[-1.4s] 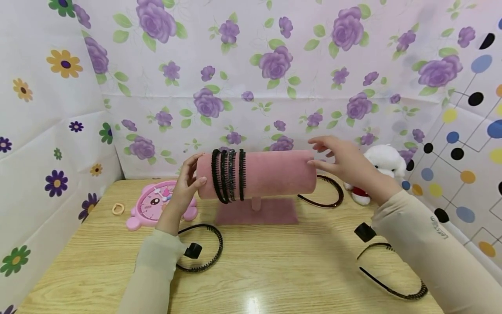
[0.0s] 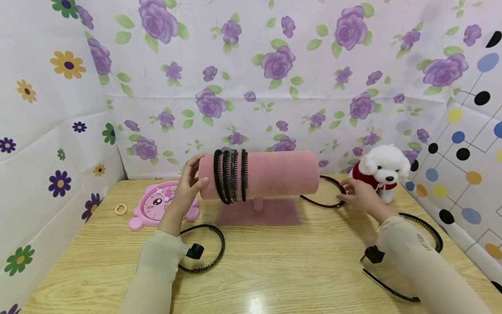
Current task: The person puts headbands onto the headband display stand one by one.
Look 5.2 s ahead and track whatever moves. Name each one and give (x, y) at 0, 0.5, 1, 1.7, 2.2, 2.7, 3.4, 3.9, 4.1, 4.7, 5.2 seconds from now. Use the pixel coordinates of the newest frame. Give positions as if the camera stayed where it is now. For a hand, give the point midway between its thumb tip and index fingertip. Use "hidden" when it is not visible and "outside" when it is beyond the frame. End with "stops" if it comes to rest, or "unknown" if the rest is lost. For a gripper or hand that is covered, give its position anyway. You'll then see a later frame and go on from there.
dark red toothed headband: (342, 190) (342, 191) (342, 191) (343, 196) (344, 196) (346, 193) (354, 183) (349, 175) (345, 172) (321, 171) (308, 171)
right hand: (332, 189) (334, 195) (334, 195) (337, 196) (337, 196) (341, 194) (347, 185) (341, 177) (336, 173) (315, 171) (304, 176)

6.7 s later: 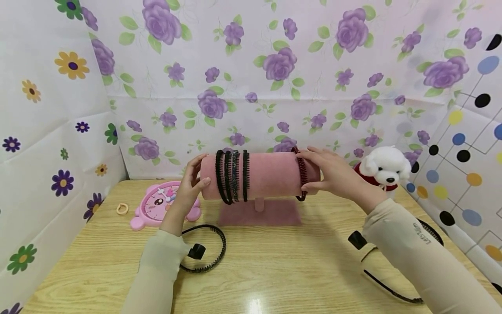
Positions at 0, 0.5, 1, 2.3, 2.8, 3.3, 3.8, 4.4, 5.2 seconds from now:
dark red toothed headband: (303, 173) (297, 173) (289, 174) (271, 174) stops
right hand: (295, 171) (289, 170) (281, 170) (265, 168) (265, 167) (278, 169) (301, 179) (331, 198) (366, 224)

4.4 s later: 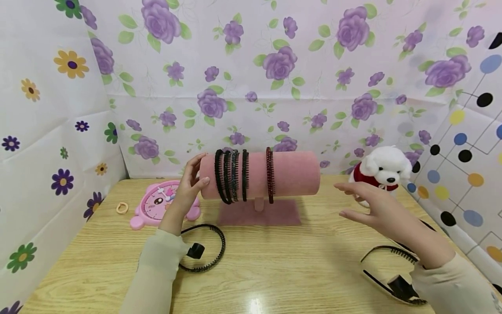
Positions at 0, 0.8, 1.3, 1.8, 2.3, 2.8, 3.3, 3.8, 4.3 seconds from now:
black wavy toothed headband: (408, 256) (408, 256) (408, 256) (408, 256) (425, 276) (426, 276) (425, 266) (420, 251) (425, 241)
right hand: (331, 198) (366, 225) (382, 238) (398, 250) (404, 261) (406, 260) (403, 243) (392, 226) (385, 212)

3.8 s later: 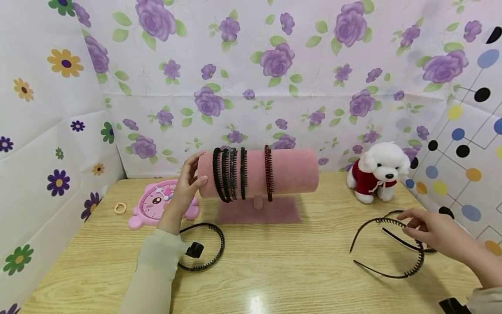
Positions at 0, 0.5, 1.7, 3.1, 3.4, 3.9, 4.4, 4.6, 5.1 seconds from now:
black wavy toothed headband: (420, 248) (427, 238) (379, 200) (333, 168) (326, 169) (319, 170) (319, 171) (316, 172) (312, 171)
right hand: (391, 223) (384, 208) (348, 179) (311, 150) (306, 150) (302, 152) (301, 151) (300, 149) (297, 149)

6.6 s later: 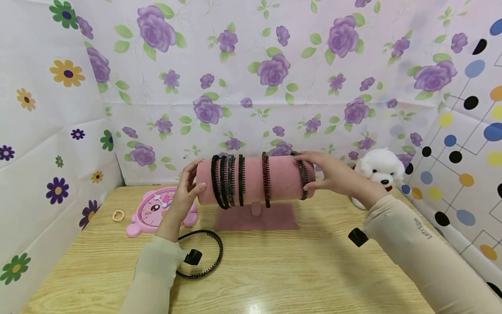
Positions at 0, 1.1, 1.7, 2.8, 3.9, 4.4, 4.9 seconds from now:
black wavy toothed headband: (304, 176) (290, 177) (284, 178) (277, 179) stops
right hand: (295, 172) (282, 171) (275, 171) (269, 170) (301, 168) (322, 174) (353, 185)

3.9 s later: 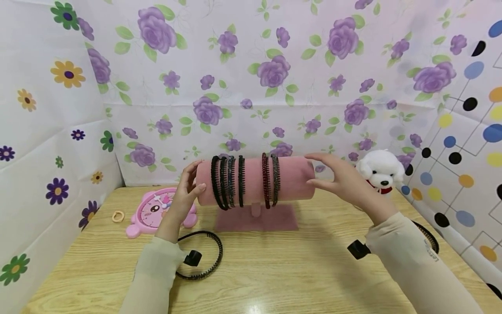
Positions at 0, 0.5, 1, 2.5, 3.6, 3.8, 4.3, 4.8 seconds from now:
right hand: (301, 168) (322, 175) (353, 186) (403, 213) (418, 228) (420, 229) (420, 229) (418, 224)

